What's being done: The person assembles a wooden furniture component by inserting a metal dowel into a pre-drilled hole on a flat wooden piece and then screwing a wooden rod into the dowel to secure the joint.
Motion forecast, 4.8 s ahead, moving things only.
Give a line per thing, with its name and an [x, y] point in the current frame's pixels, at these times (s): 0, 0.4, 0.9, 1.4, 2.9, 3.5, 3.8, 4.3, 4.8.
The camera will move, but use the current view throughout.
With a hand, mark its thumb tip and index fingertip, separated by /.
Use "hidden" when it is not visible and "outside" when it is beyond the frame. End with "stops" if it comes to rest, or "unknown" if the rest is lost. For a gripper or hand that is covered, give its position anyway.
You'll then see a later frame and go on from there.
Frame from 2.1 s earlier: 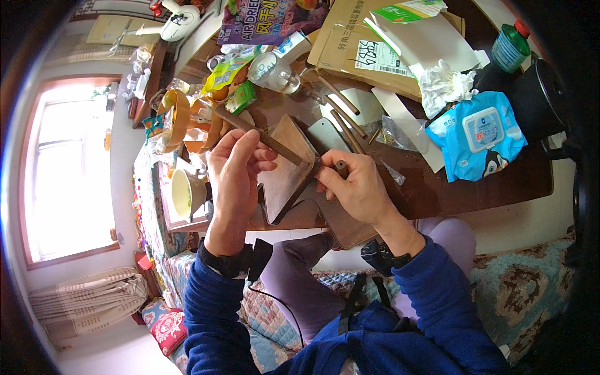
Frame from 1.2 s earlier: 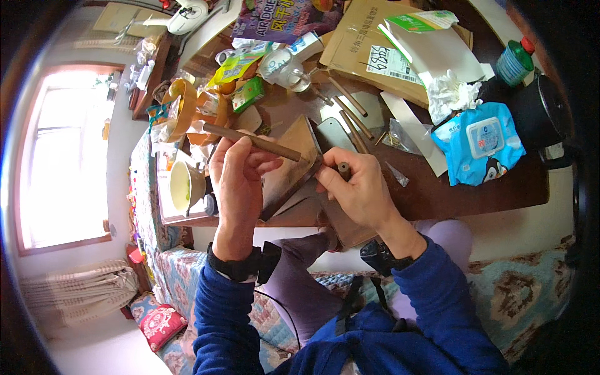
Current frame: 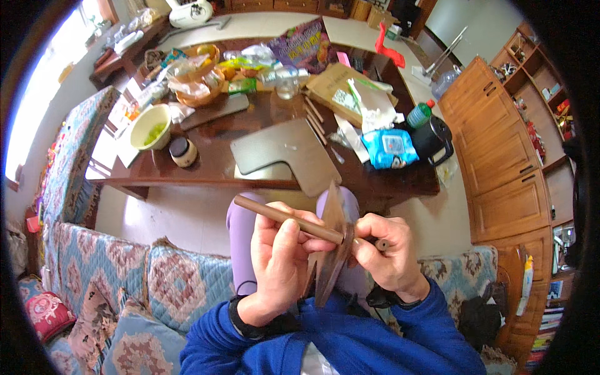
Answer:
dark wooden shelf board: [332, 244] [319, 243] [310, 240] [300, 243] [304, 224] stops
brown wooden rod: [288, 218] [292, 228] [277, 248] [264, 259] [267, 229] [269, 227] [269, 225] [268, 236] [266, 232]
brown wooden rod: [377, 244] [355, 247] [353, 253] [337, 267] [331, 231] [331, 229] [334, 225] [334, 230] [331, 231]
threaded metal dowel: hidden [327, 238] [322, 254] [307, 263] [307, 227] stops
left hand: [285, 217]/[288, 203] [287, 226]/[293, 224] [276, 249]/[278, 242] [262, 260]/[263, 252] [275, 227]/[271, 215] [281, 227]/[280, 219] [287, 230]/[276, 213] [287, 235]/[277, 228] [285, 232]/[275, 222]
right hand: [350, 236]/[348, 241] [335, 244]/[336, 246] [331, 255]/[331, 251] [315, 265]/[318, 261] [314, 227]/[319, 230] [313, 227]/[318, 229] [314, 223]/[319, 228] [313, 225]/[317, 233] [311, 226]/[316, 232]

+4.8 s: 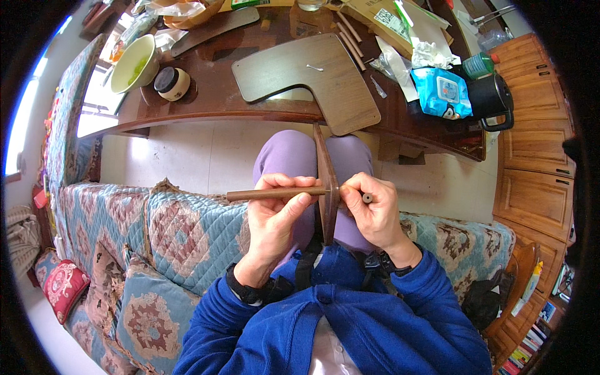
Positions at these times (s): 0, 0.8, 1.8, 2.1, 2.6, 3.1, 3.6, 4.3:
left hand: [303, 195]/[290, 177] [289, 191]/[291, 175] [291, 189]/[286, 159] [291, 186]/[292, 179] [296, 182]/[290, 176] [294, 192]/[293, 175] [303, 185]/[294, 188] [279, 189]/[280, 153]

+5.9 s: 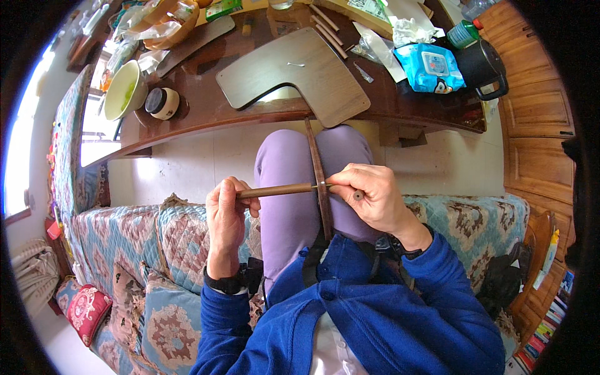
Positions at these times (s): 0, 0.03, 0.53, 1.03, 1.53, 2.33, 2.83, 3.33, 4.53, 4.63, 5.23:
left hand: [223, 179]/[246, 199] [223, 179]/[245, 199] [248, 200]/[250, 199] [250, 195]/[252, 192] [256, 191]/[260, 190] [263, 203]/[262, 185] [270, 200]/[266, 189] [273, 200]/[269, 187] [282, 207]/[278, 191] [284, 207]/[281, 192] [287, 203]/[281, 193]
right hand: [333, 190]/[333, 182] [332, 190]/[332, 183] [333, 186]/[331, 182] [334, 189]/[336, 188] [332, 187]/[333, 185] [334, 192]/[335, 189] [334, 192]/[336, 189] [333, 193]/[334, 189] [333, 195]/[336, 192] [333, 195]/[336, 192] [346, 191]/[345, 178]

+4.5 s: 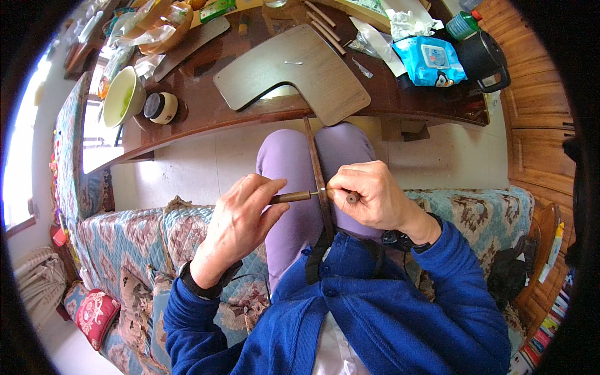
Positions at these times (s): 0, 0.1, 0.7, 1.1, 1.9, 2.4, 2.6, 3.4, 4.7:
brown wooden rod: [273, 199] [271, 199] [271, 198] [275, 198] [277, 200] [277, 201] [277, 201] [280, 201] [285, 201]
brown wooden rod: [352, 198] [351, 198] [363, 186] [368, 189] [371, 185] [370, 183] [370, 182] [371, 183] [375, 192]
threaded metal dowel: [320, 191] [319, 191] [324, 191] [325, 191] [327, 191] [327, 191] [326, 191] [328, 190] [333, 195]
left hand: [284, 208]/[279, 193] [286, 209]/[282, 194] [289, 205]/[282, 194] [290, 204]/[283, 195] [291, 208]/[283, 197] [289, 207]/[284, 197] [289, 207]/[284, 197] [294, 206]/[289, 197] [303, 210]/[293, 197]
right hand: [335, 195]/[337, 192] [335, 195]/[337, 192] [347, 191]/[346, 178] [363, 196]/[348, 173] [367, 194]/[364, 181] [364, 192]/[358, 178] [365, 193]/[358, 178] [366, 194]/[359, 178] [364, 203]/[367, 191]

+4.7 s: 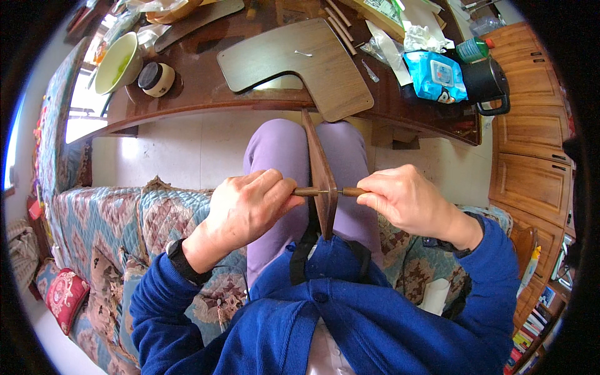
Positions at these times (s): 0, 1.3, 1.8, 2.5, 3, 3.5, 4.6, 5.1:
dark wooden shelf board: [323, 178] [323, 178] [323, 178] [316, 181] [320, 183] [320, 183] [320, 183] [314, 188]
brown wooden rod: [279, 192] [279, 198] [281, 197] [285, 210] [272, 201] [286, 206] [294, 211] [294, 218]
brown wooden rod: [373, 193] [372, 195] [371, 191] [368, 201] [357, 200] [367, 199] [376, 208] [370, 213]
threaded metal dowel: [330, 191] [330, 194] [330, 196] [326, 203] [311, 200] [324, 203] [331, 211] [329, 216]
left hand: [296, 203]/[288, 189] [303, 205]/[290, 207] [303, 210]/[285, 204] [313, 223]/[302, 198] [291, 209]/[294, 195] [306, 210]/[309, 198] [312, 219]/[317, 202] [307, 225]/[303, 214]
right hand: [361, 203]/[364, 191] [357, 202]/[358, 194] [359, 197]/[357, 189] [357, 213]/[357, 196] [346, 207]/[348, 196] [359, 210]/[363, 197] [360, 216]/[365, 229] [356, 224]/[357, 216]

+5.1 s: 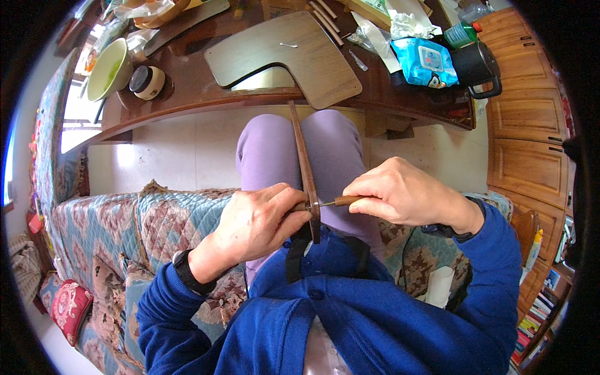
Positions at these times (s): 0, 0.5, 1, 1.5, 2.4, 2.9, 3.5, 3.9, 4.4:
brown wooden rod: [289, 209] [286, 212] [290, 215] [290, 215] [281, 210] [288, 226] [281, 226] [278, 230] [275, 231]
brown wooden rod: [367, 199] [357, 200] [360, 206] [364, 202] [364, 201] [362, 212] stops
threaded metal dowel: [324, 204] [314, 206] [318, 210] [318, 209] [315, 209] [318, 221] [313, 223] stops
left hand: [302, 215]/[298, 204] [301, 217]/[296, 208] [301, 219]/[299, 212] [301, 221]/[301, 215] [302, 210]/[298, 208] [306, 226]/[303, 224] [289, 231]/[296, 212] [292, 236]/[298, 217] [289, 236]/[292, 216]
right hand: [353, 211]/[353, 203] [341, 213]/[345, 203] [354, 218]/[355, 211] [360, 212]/[365, 202] [376, 210]/[375, 199] [366, 219]/[369, 212] stops

